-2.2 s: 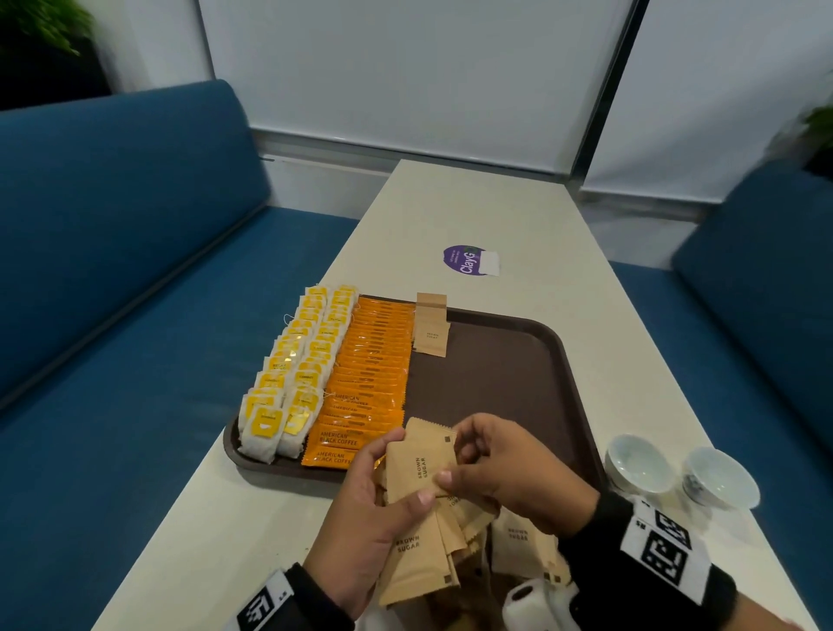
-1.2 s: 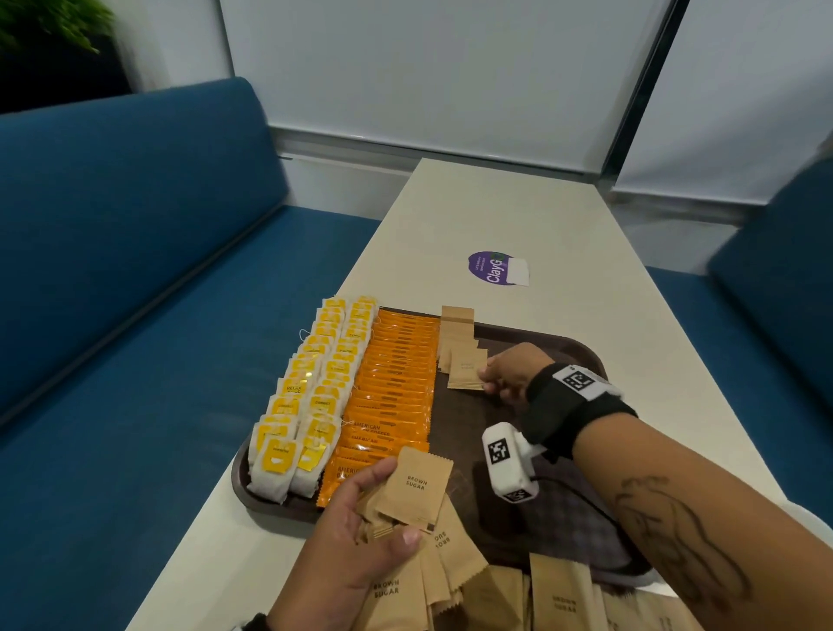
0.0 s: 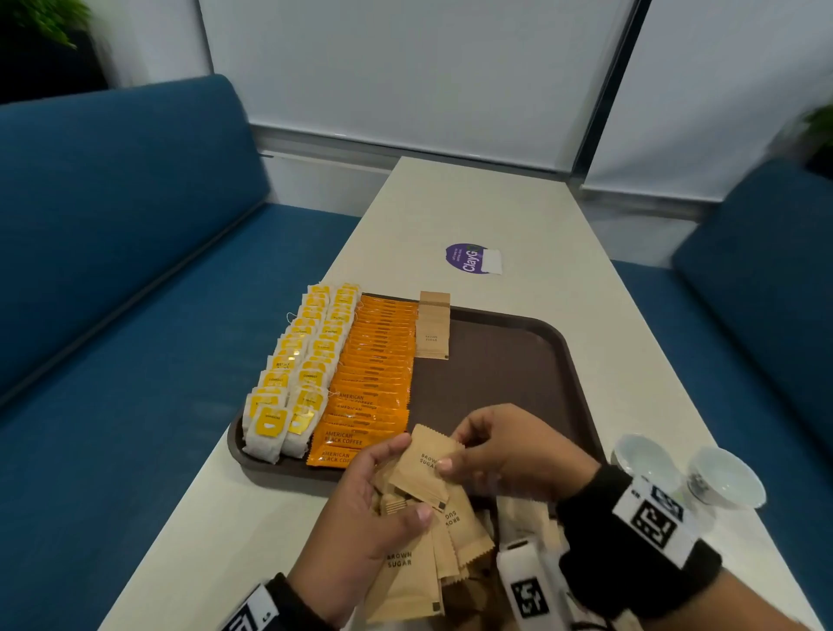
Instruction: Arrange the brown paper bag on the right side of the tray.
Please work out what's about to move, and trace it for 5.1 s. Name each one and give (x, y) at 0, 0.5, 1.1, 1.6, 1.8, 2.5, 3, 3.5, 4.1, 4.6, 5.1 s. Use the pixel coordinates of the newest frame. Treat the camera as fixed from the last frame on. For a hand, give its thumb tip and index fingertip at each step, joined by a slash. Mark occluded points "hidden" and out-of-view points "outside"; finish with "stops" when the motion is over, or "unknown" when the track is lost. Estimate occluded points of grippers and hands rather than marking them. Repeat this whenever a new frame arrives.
bunch of brown sugar packets: (424, 546) (406, 510) (380, 493) (393, 502) (403, 511) (403, 524) (417, 527) (402, 513) (381, 483) stops
brown sugar packet: (426, 464) (460, 368) (433, 345) (433, 344) (433, 344) (433, 344) (433, 344) (433, 344) hidden hidden hidden
brown sugar packet: hidden (436, 493) (408, 474) (426, 484) (440, 495) (473, 483) (463, 458) (438, 466) (438, 348) (431, 348) (429, 350)
brown sugar packet: hidden hidden hidden hidden hidden hidden hidden hidden (375, 494) (374, 490) (388, 504)
left hand: (446, 532)/(420, 444) (415, 500)/(398, 432) (399, 497)/(377, 427) (405, 496)/(389, 428) (417, 502)/(400, 429) (416, 502)/(393, 434) (430, 488)/(416, 442) (421, 477)/(423, 465) (390, 454)/(389, 433) (389, 450)/(384, 427) (392, 453)/(381, 422)
right hand: (433, 465)/(445, 456) (469, 361)/(472, 356) (438, 342)/(444, 340) (444, 335)/(448, 342) (442, 423)/(451, 416) (487, 482)/(487, 457) (466, 480)/(465, 450) (447, 450)/(442, 436) (452, 357)/(449, 363) (441, 353)/(442, 362) (400, 490)/(423, 459)

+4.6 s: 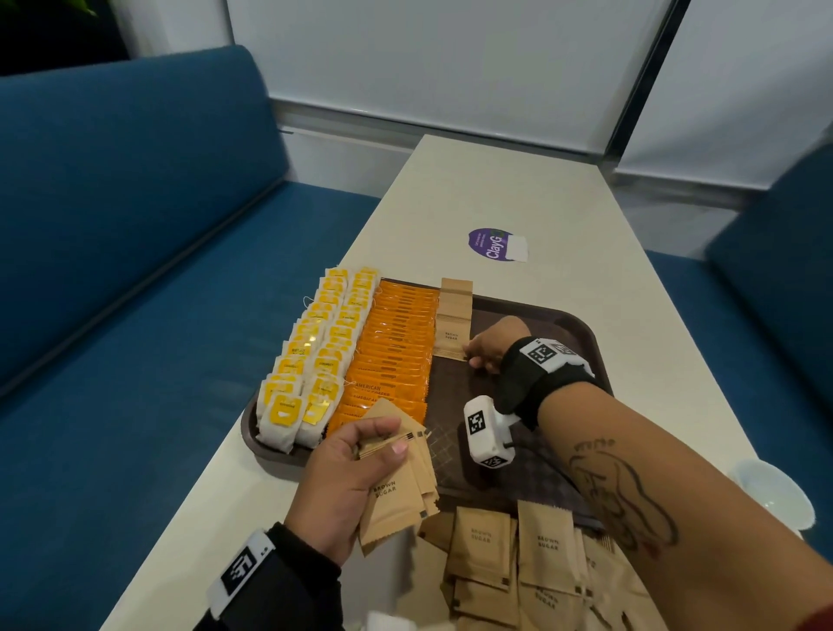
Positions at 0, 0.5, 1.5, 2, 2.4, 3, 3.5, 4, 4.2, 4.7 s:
bunch of brown sugar packets: (397, 477) (401, 476) (405, 472) (393, 468) (402, 472) (436, 509) (433, 490) (401, 467) (398, 466) (406, 476)
brown sugar packet: (391, 490) (406, 509) (485, 348) (452, 343) (454, 344) (454, 344) (454, 344) hidden hidden hidden
brown sugar packet: hidden hidden (405, 460) (393, 455) (404, 460) (451, 473) (467, 415) (456, 345) stops
brown sugar packet: hidden hidden hidden hidden hidden hidden (440, 497) (407, 479) (404, 479) (412, 491)
left hand: (406, 447)/(401, 421) (410, 450)/(399, 417) (413, 461)/(402, 414) (404, 461)/(392, 413) (411, 463)/(398, 414) (439, 479)/(438, 442) (442, 472)/(431, 425) (408, 452)/(399, 413) (404, 455)/(394, 414) (412, 463)/(401, 424)
right hand: (461, 344)/(462, 354) (418, 493)/(442, 460) (489, 349)/(481, 356) (457, 350)/(469, 358) (463, 344)/(470, 356) (460, 481)/(475, 445) (478, 419)/(479, 423) (468, 346)/(473, 333) (460, 346)/(468, 338) (457, 336)/(471, 348)

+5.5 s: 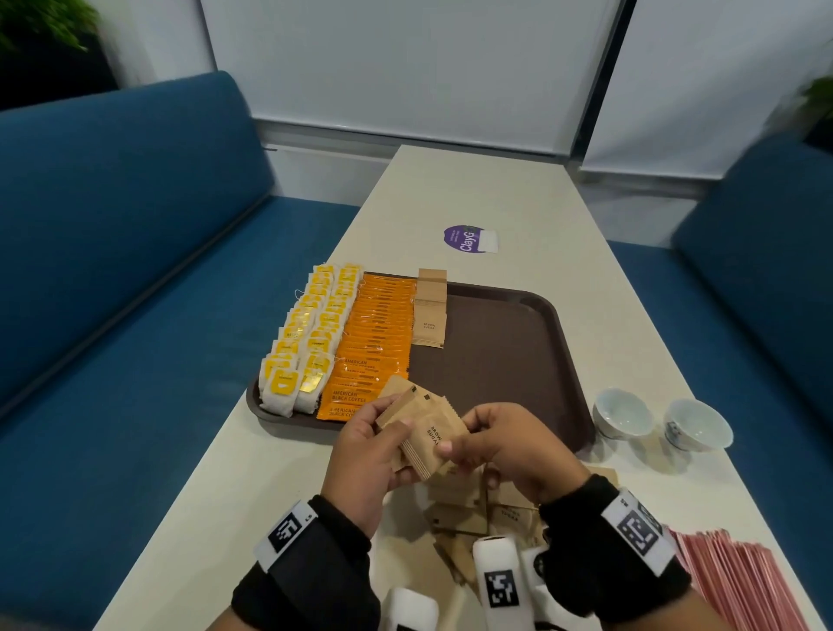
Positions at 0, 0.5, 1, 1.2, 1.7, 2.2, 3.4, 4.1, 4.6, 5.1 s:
bunch of brown sugar packets: (414, 423) (390, 411) (386, 412) (389, 412) (402, 415) (415, 423) (379, 405) (408, 420) (424, 459) (401, 442)
brown sugar packet: (436, 438) (456, 325) (430, 334) (429, 335) (428, 330) (428, 330) hidden hidden hidden hidden
brown sugar packet: hidden (396, 419) (393, 419) (396, 420) (412, 422) (439, 426) (427, 341) (429, 342) (429, 342) hidden
brown sugar packet: hidden hidden hidden hidden hidden hidden hidden (409, 400) (451, 410) (431, 347)
brown sugar packet: hidden hidden hidden hidden hidden hidden hidden hidden (427, 468) (405, 449)
left hand: (409, 413)/(411, 392) (379, 399)/(384, 385) (375, 400)/(378, 388) (378, 401)/(381, 388) (398, 403)/(397, 389) (430, 436)/(417, 410) (374, 414)/(374, 381) (408, 434)/(388, 375) (422, 463)/(416, 402) (400, 443)/(389, 388)
right hand: (436, 451)/(452, 441) (459, 322)/(460, 314) (431, 330)/(439, 316) (425, 334)/(440, 323) (418, 392)/(431, 379) (459, 430)/(468, 401) (442, 338)/(445, 346) (433, 357)/(436, 354) (459, 409)/(463, 406) (440, 345)/(444, 351)

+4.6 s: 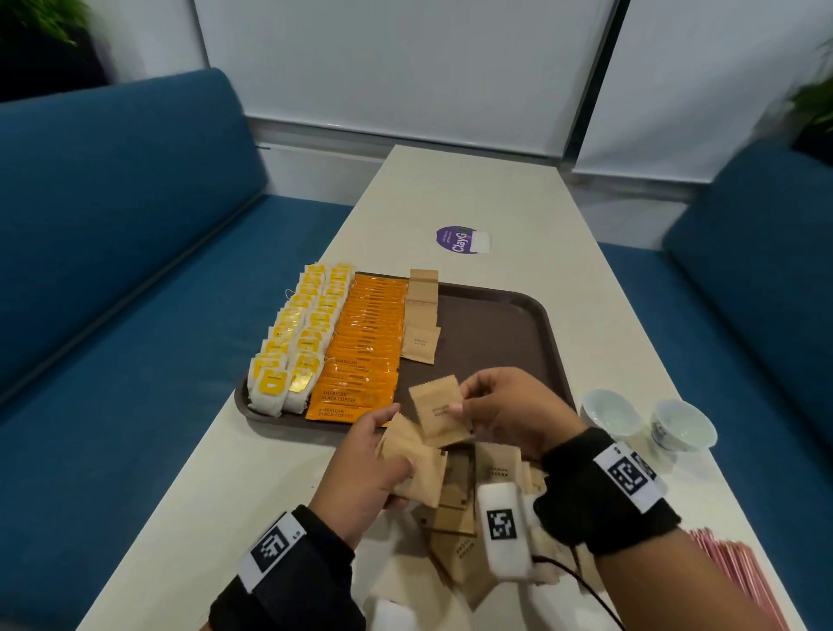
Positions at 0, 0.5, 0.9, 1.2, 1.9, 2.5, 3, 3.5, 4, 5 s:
bunch of brown sugar packets: (413, 459) (390, 442) (388, 435) (387, 436) (405, 433) (401, 436) hidden hidden hidden hidden
brown sugar packet: (440, 410) (422, 347) (421, 345) (419, 346) (416, 344) (416, 344) hidden hidden hidden hidden
brown sugar packet: (415, 468) (393, 449) (391, 442) (389, 442) (413, 443) (429, 445) (424, 351) (416, 349) (414, 349) hidden
brown sugar packet: hidden hidden hidden hidden hidden (391, 428) (381, 422) (378, 417) (399, 417) (417, 356)
left hand: (410, 463)/(405, 402) (389, 443)/(378, 389) (390, 441)/(377, 386) (391, 439)/(376, 386) (411, 435)/(387, 385) (410, 447)/(407, 418) (383, 421)/(385, 403) (378, 415)/(371, 407) (400, 417)/(385, 407) (388, 436)/(386, 424)
right hand: (448, 409)/(452, 406) (430, 346)/(435, 351) (432, 348)/(436, 339) (427, 351)/(431, 342) (424, 396)/(430, 378) (429, 445)/(434, 430) (435, 348)/(433, 358) (427, 348)/(431, 355) (423, 400)/(429, 401) (427, 360)/(431, 366)

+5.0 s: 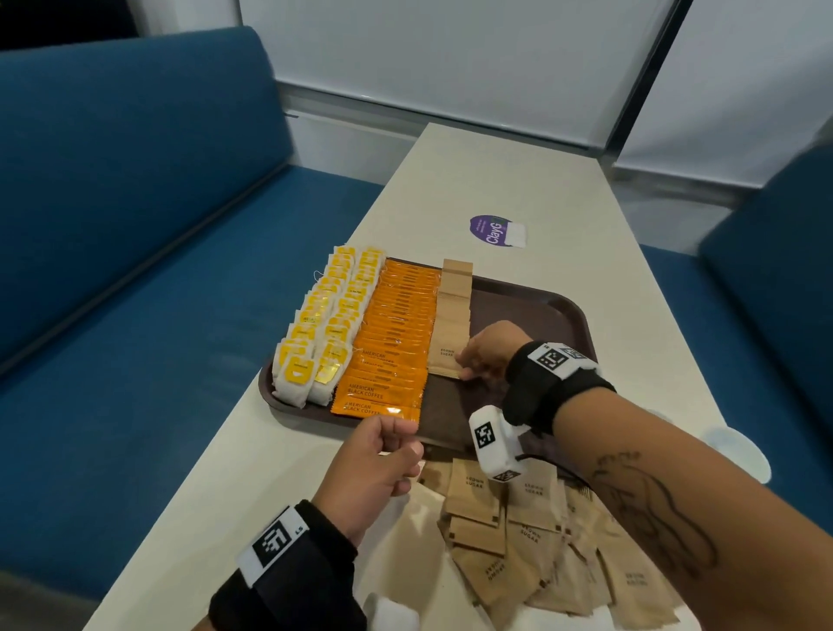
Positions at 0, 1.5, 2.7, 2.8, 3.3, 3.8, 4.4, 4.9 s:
bunch of brown sugar packets: (478, 518) (490, 513) (481, 465) (476, 458) (467, 489) (442, 507) (394, 478) (389, 461)
brown sugar packet: hidden (483, 482) (471, 438) (465, 435) (467, 438) (470, 450) (466, 371) (446, 368)
brown sugar packet: hidden hidden hidden hidden hidden hidden (400, 430) (390, 414)
left hand: (419, 441)/(417, 428) (495, 502)/(471, 466) (492, 460)/(494, 433) (489, 451)/(488, 421) (493, 461)/(477, 421) (479, 479)/(458, 441) (398, 433)/(405, 410) (388, 413)/(393, 391)
right hand: (459, 359)/(463, 366) (519, 560)/(510, 512) (501, 522)/(523, 428) (496, 509)/(512, 417) (484, 439)/(500, 407) (481, 434)/(481, 435) (487, 354)/(484, 355) (460, 358)/(463, 364)

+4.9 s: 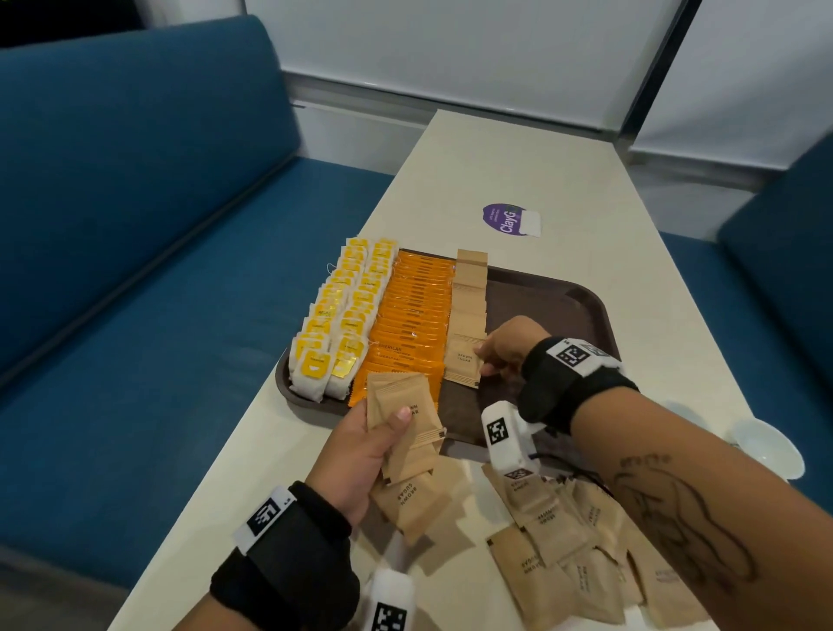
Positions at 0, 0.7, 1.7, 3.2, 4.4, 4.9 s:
bunch of brown sugar packets: (407, 455) (433, 489) (405, 467) (439, 517) (415, 486) (448, 517)
brown sugar packet: (409, 409) (434, 424) (474, 362) (468, 376) hidden hidden
brown sugar packet: hidden hidden (393, 403) (459, 427) (461, 384) (468, 389)
brown sugar packet: hidden hidden hidden hidden (421, 463) (459, 478)
left hand: (407, 407)/(411, 385) (441, 435)/(444, 406) (403, 428)/(406, 397) (443, 467)/(445, 440) (421, 440)/(422, 417) (451, 455)/(457, 437)
right hand: (477, 350)/(481, 357) (448, 439)/(456, 401) (492, 369)/(490, 369) (466, 420)/(475, 424) (477, 363)/(485, 364) (450, 497)/(472, 467)

